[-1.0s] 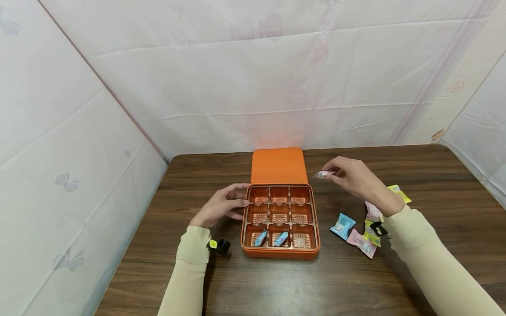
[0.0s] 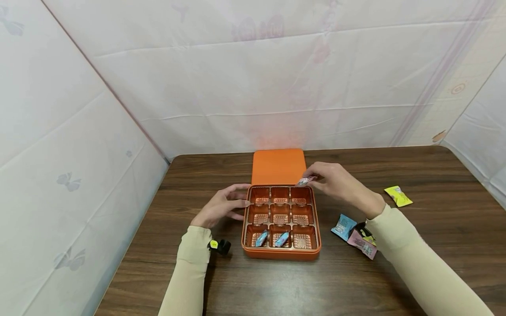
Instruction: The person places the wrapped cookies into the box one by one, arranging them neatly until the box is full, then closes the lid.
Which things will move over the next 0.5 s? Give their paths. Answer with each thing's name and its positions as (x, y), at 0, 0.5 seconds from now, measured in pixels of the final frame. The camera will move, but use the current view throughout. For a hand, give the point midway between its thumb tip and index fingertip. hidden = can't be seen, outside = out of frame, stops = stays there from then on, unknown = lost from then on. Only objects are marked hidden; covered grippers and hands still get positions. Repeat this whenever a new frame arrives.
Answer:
pink wrapped cookie: (305, 181) (293, 188)
right hand: (300, 182) (288, 188)

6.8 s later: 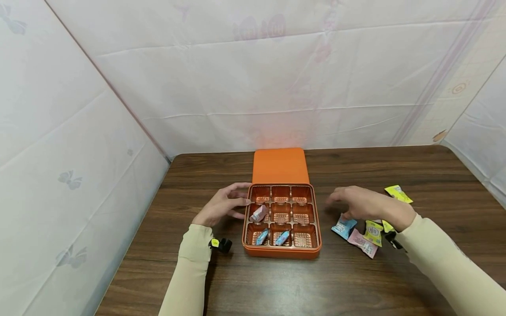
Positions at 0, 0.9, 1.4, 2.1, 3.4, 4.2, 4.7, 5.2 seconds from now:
blue wrapped cookie: (344, 226) (340, 221) (343, 217) (340, 212) (330, 200) (319, 215) (313, 223) (311, 228)
right hand: (328, 215) (329, 220) (332, 217) (333, 212) (326, 202) (316, 217) (310, 225) (305, 231)

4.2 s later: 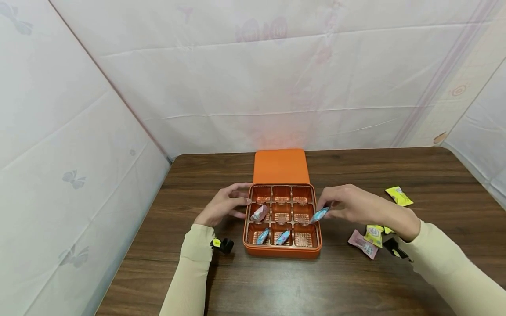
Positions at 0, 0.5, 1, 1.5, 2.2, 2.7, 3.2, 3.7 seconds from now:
blue wrapped cookie: (319, 215) (313, 223) (311, 228) (308, 232) (307, 233) stops
right hand: (316, 217) (310, 225) (306, 231) (304, 233) (304, 233) (305, 230) (312, 223) (326, 212)

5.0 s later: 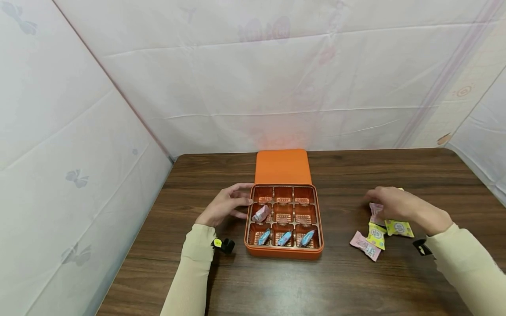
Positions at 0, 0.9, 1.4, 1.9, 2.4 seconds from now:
pink wrapped cookie: (377, 212) (373, 208) (363, 200) (356, 193) (344, 190)
right hand: (367, 212) (363, 206) (357, 199) (351, 194) (341, 190)

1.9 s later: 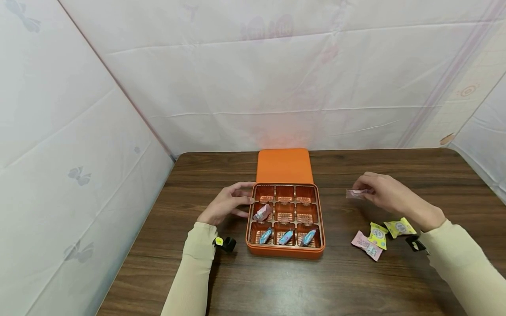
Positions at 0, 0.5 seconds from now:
pink wrapped cookie: (357, 193) (346, 189)

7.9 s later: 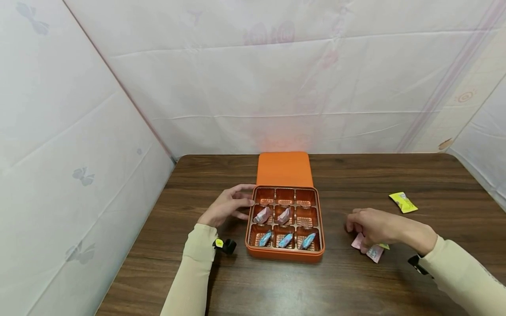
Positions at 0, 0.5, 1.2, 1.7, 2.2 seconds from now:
pink wrapped cookie: (368, 248) (364, 238) (348, 212) (339, 198) (333, 194)
right hand: (349, 243) (348, 235) (341, 209) (337, 198) (331, 195)

